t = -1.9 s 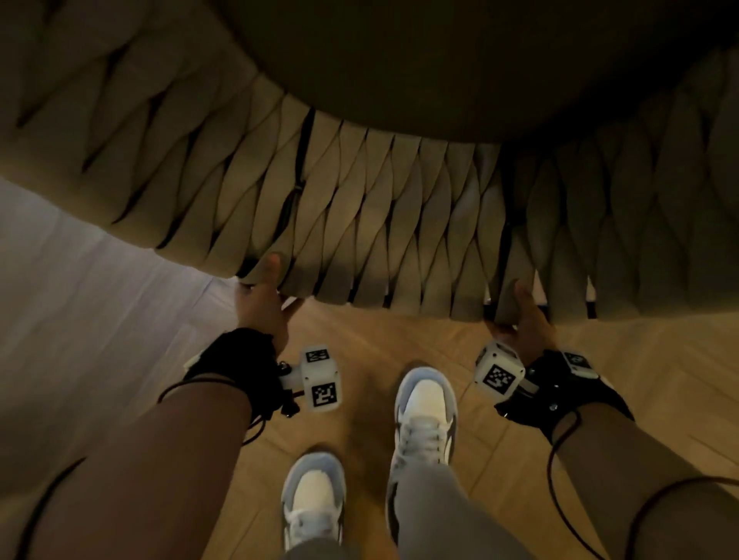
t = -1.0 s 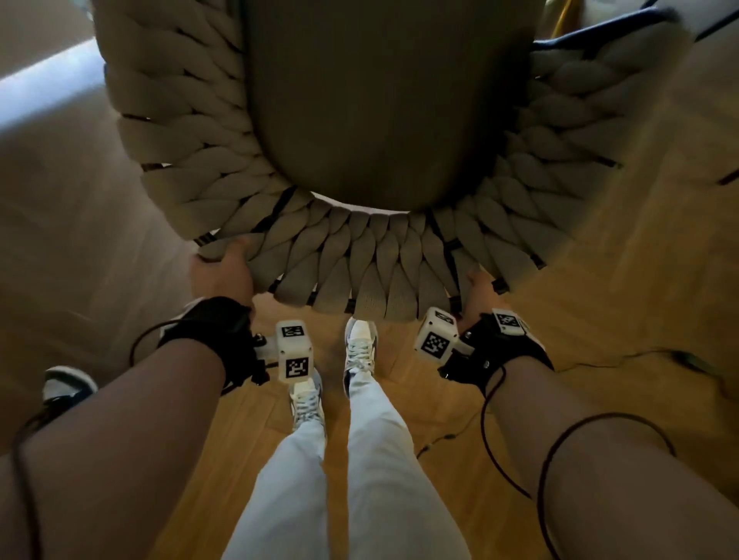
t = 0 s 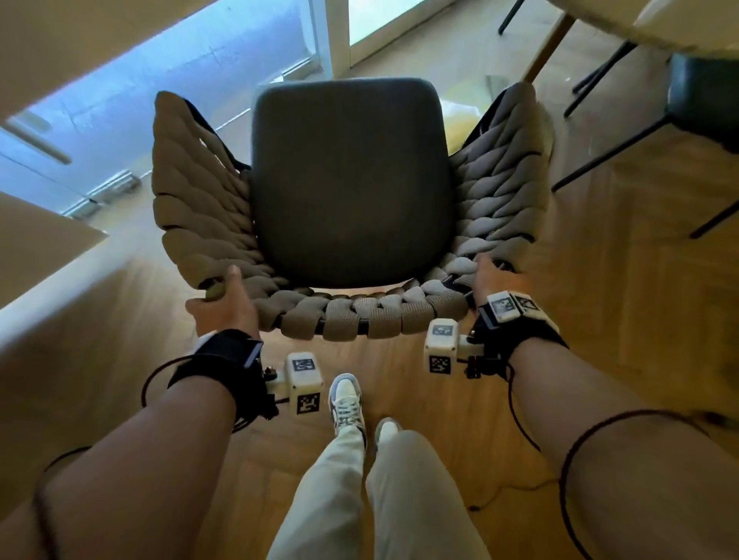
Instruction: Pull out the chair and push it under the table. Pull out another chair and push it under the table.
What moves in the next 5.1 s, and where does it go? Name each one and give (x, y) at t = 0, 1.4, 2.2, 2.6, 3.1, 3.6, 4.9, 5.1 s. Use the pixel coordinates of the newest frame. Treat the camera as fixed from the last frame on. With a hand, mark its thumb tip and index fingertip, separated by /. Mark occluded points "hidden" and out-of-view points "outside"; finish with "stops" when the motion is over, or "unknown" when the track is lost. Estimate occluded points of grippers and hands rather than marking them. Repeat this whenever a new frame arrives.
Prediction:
woven armchair with gray seat: (352, 208) (376, 168) (407, 152) (412, 145) (419, 138) (420, 135) (461, 130) (461, 130)
left hand: (228, 264)/(207, 293) (226, 104)/(203, 115) (275, 39)/(252, 48) (284, 21)/(260, 29) (295, 17)/(272, 25) (296, 11)/(268, 10) outside outside
right hand: (483, 253)/(479, 280) (487, 223)/(488, 246) (483, 224)/(486, 252) (487, 224)/(482, 253) (495, 207)/(497, 236) (495, 205)/(498, 230) outside outside

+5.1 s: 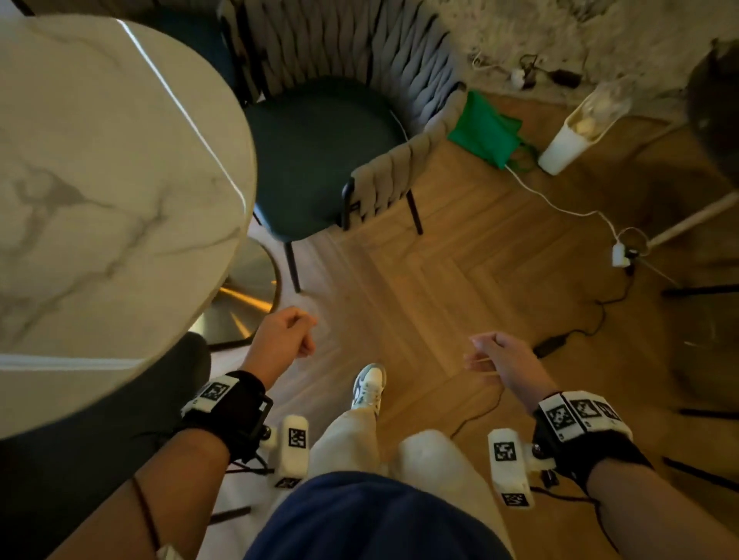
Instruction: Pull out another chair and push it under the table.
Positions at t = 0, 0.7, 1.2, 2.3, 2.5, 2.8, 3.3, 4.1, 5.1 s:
woven armchair with green seat: (333, 139) (333, 139) (333, 139) (359, 160) (364, 179) (365, 191) (367, 216) (375, 263) (366, 267)
left hand: (308, 320)/(311, 331) (397, 198)/(406, 201) (386, 152)/(389, 165) (401, 200)/(400, 231) (403, 222)/(397, 258) (398, 253)/(395, 282) (421, 290)/(422, 335) (424, 375)/(421, 402) (401, 380)/(397, 413)
right hand: (475, 338)/(468, 344) (501, 114)/(499, 123) (451, 35)/(457, 39) (426, 32)/(438, 44) (446, 67)/(451, 65) (425, 58)/(426, 57) (432, 91)/(427, 96) (453, 153)/(451, 145) (447, 162)/(444, 155)

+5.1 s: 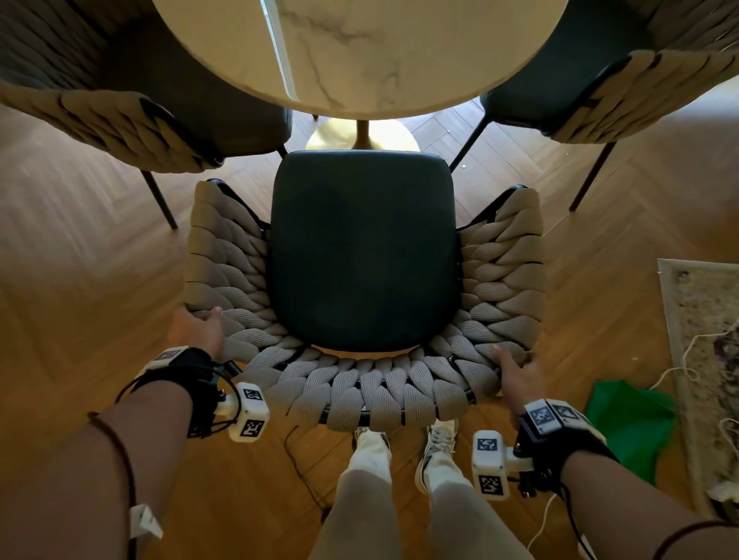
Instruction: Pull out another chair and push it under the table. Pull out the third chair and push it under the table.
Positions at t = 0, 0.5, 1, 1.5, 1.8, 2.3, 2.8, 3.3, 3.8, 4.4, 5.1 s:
woven armchair with green seat: (364, 275) (468, 186) stops
woven armchair with green seat: (589, 55) (589, 55) (589, 55) (589, 55) (589, 55) (589, 55) (627, 20) (610, 28) (602, 41) (567, 68) (553, 76)
left hand: (217, 309)/(189, 311) (356, 288)/(359, 293) (549, 264)/(551, 276) (667, 163)/(669, 176) (713, 89)/(698, 105) (706, 57)/(681, 81) (664, 61)/(640, 86) (689, 54)/(661, 107) (683, 84)/(669, 123) (653, 111)/(644, 149) (642, 109)/(631, 148)
right hand: (491, 342)/(512, 344) (531, 342)/(520, 353) (716, 371)/(699, 376) outside outside outside outside outside outside outside outside

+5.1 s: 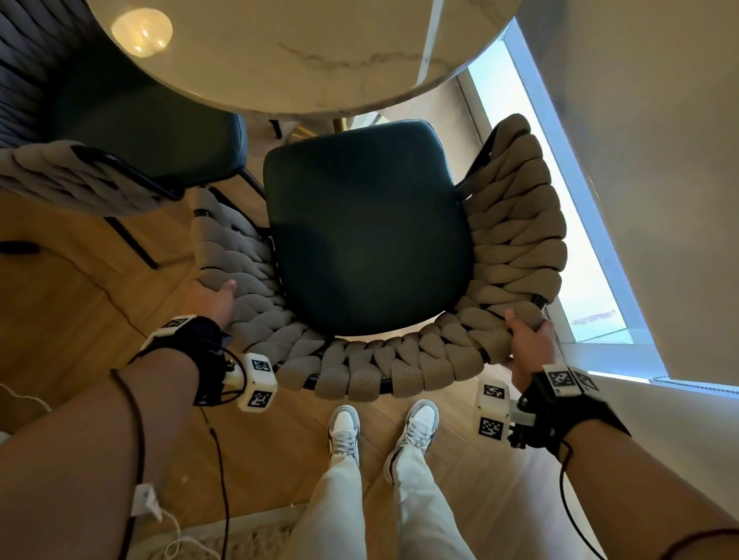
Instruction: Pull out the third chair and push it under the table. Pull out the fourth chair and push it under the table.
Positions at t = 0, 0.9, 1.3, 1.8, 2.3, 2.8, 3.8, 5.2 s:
left hand: (230, 278)/(201, 288) (231, 287)/(205, 297) (230, 284)/(206, 295) (188, 309)/(196, 320) (45, 340)/(65, 347) outside outside outside
right hand: (507, 310)/(525, 315) (509, 314)/(525, 320) (506, 313)/(525, 319) (525, 318)/(543, 306) (264, 282)/(254, 287) (12, 191)/(11, 199) outside outside

